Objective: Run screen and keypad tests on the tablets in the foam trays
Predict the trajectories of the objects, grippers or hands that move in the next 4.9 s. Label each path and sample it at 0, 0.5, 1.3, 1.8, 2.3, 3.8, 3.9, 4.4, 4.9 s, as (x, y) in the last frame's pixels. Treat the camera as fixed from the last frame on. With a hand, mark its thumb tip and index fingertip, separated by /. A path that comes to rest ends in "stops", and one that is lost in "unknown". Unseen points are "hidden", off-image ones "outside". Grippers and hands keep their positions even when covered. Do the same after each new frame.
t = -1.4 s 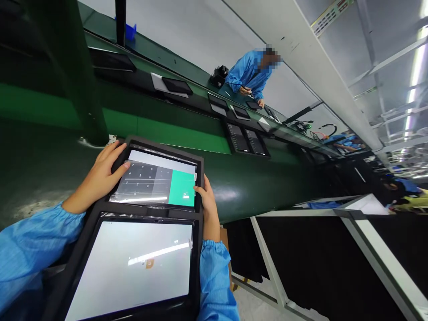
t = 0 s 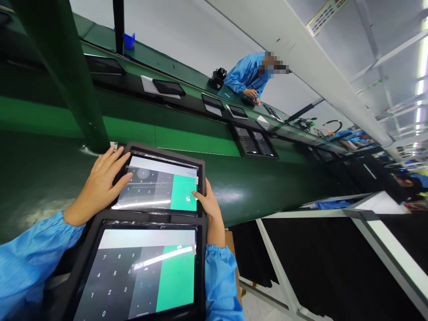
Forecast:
left hand: (130, 173)/(131, 155) (132, 176)/(131, 159) (134, 179)/(136, 165) (134, 179)/(135, 166) (133, 177)/(134, 166) (79, 277)/(93, 244) (80, 282)/(97, 250) (94, 282)/(118, 257) (63, 273)/(66, 236)
right hand: (193, 193)/(201, 174) (192, 192)/(199, 175) (174, 185)/(165, 177) (205, 178)/(206, 165) (191, 198)/(202, 175) (186, 279)/(202, 241) (188, 273)/(203, 241) (192, 275)/(204, 242) (189, 270)/(203, 240)

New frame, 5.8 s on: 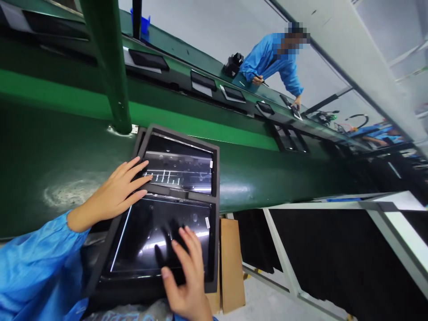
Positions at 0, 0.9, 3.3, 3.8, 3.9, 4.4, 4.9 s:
black foam tray with two tablets: (174, 194) (174, 194) hidden hidden hidden (247, 121) (247, 121)
left hand: (141, 191)/(152, 178) (140, 186)/(146, 170) unknown
right hand: (170, 270)/(177, 244) (127, 298)/(138, 266) unknown

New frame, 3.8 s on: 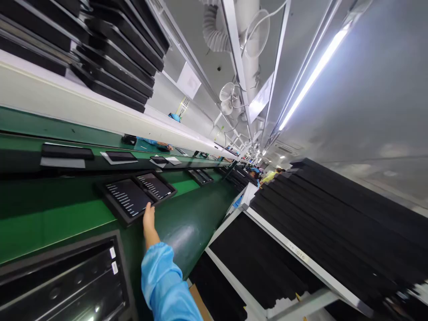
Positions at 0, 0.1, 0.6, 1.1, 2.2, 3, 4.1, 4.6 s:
black foam tray with two tablets: (67, 308) (67, 308) (67, 308) (67, 308) (67, 308) (67, 308) outside outside

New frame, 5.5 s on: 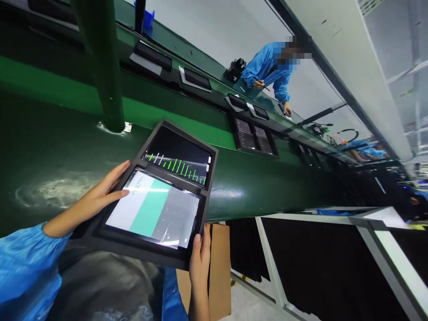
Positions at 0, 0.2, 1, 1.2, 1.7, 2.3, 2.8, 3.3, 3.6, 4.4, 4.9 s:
left hand: (126, 188)/(126, 162) (118, 206)/(117, 180) (136, 193)/(143, 176) (121, 201)/(124, 179) (108, 218)/(107, 195) (106, 218)/(108, 197) (114, 175)/(123, 163) (117, 168)/(127, 157) stops
right hand: (200, 235)/(203, 225) (198, 229)/(209, 217) (166, 200)/(159, 188) (167, 194)/(159, 185) (177, 201)/(169, 192) (169, 205)/(159, 196) (205, 191)/(203, 182) (172, 176)/(164, 170) (180, 174)/(174, 167) (184, 190)/(178, 186) (186, 191)/(180, 185)

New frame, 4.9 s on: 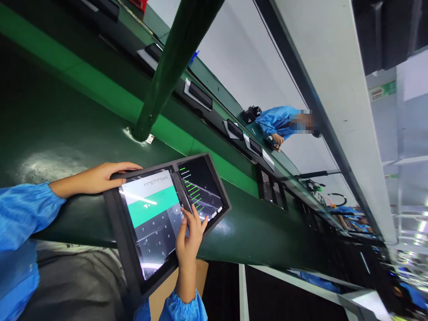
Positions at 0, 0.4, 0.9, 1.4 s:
right hand: (185, 220)/(180, 212) (183, 220)/(178, 211) (184, 221)/(181, 211) (144, 242)/(142, 225)

